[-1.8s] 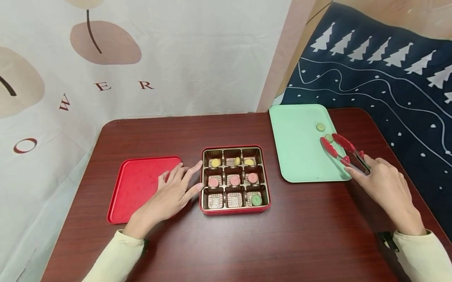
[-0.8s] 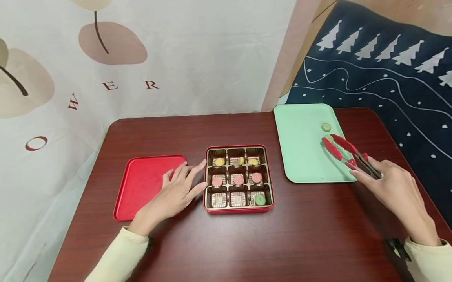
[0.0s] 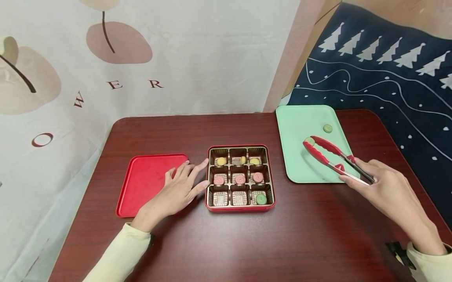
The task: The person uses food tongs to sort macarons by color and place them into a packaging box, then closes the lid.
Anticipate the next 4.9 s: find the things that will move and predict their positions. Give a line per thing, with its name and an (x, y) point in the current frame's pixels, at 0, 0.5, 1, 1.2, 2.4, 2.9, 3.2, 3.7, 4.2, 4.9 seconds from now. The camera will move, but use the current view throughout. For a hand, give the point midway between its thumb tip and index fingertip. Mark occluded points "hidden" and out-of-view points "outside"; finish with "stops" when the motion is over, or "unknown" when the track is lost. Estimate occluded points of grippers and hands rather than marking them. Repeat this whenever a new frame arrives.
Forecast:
red food tongs: (341, 162) (331, 171) (319, 179) (312, 184) (287, 204) (283, 204) (290, 196) (308, 176) (319, 166) (333, 159)
green macaron: (310, 142) (294, 149) (279, 159) (270, 165) (245, 190) (240, 198) stops
right hand: (346, 170) (334, 179) (321, 188) (314, 192) (287, 211) (284, 211) (291, 203) (310, 185) (322, 174) (336, 167)

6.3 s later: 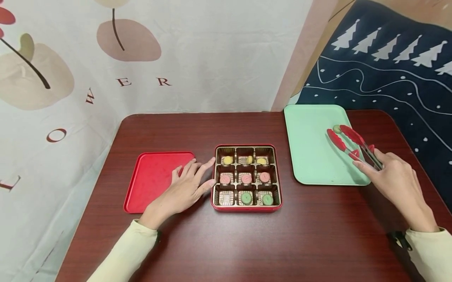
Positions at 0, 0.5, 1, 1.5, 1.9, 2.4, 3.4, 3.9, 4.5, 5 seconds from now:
red food tongs: (360, 150) (363, 148) (362, 148) (360, 151) (343, 161) (331, 173) (288, 202) (271, 212) (264, 211) (273, 203)
green macaron: (337, 128) (337, 128) (338, 129) (332, 130) (309, 137) (291, 147) (247, 181) (230, 194) (228, 197) (226, 200)
right hand: (360, 157) (362, 154) (360, 154) (360, 160) (346, 170) (333, 180) (292, 209) (274, 218) (267, 216) (274, 207)

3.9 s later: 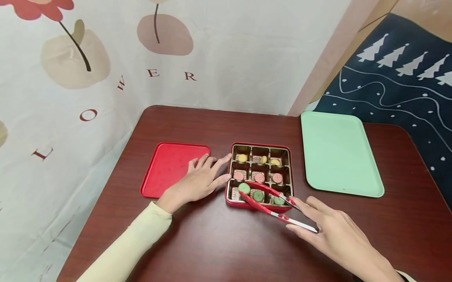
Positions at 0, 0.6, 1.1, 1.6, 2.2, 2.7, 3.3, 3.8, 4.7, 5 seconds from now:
red food tongs: (286, 208) (276, 206) (289, 201) (333, 184) (373, 174) (412, 175) (429, 185) (422, 192) (411, 195) (411, 195)
left hand: (224, 166) (224, 166) (224, 166) (223, 167) (223, 166) (223, 166) (223, 166) (223, 167) (221, 168) (211, 169)
right hand: (285, 216) (279, 213) (286, 206) (322, 193) (367, 181) (399, 191) (422, 198) (415, 203) (364, 179) (327, 176)

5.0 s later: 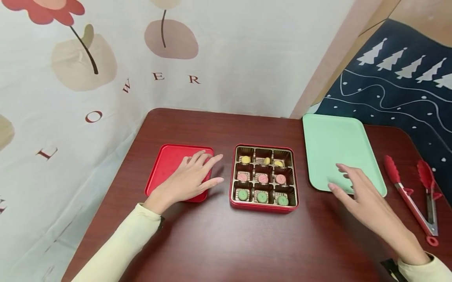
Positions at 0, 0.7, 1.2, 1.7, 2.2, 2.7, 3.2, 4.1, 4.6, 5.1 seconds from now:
red square tin lid: (180, 172) (180, 172) (180, 172) (180, 172) (183, 174) (183, 172) (184, 167) (227, 150) (247, 148) (265, 138)
left hand: (215, 169) (186, 171) (170, 176) (160, 178) (150, 178) (148, 177) (149, 169) (185, 153) (205, 148) (217, 145)
right hand: (328, 176) (300, 174) (290, 174) (286, 175) (280, 173) (272, 172) (260, 171) (260, 155) (275, 150) (294, 144)

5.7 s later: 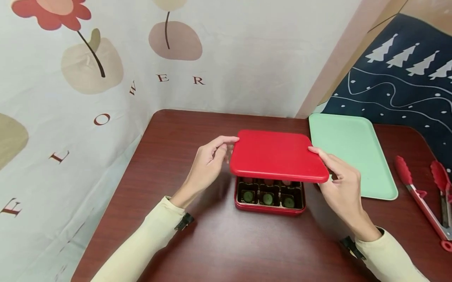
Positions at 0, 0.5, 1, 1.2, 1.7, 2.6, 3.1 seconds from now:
red square tin lid: (277, 156) (274, 162) (271, 172) (270, 174) (269, 177) (274, 175) (273, 175)
left hand: (229, 143) (234, 151) (236, 160) (236, 162) (235, 180) (235, 185) (243, 144)
right hand: (306, 157) (302, 161) (292, 167) (292, 169) (293, 182) (298, 191) (291, 153)

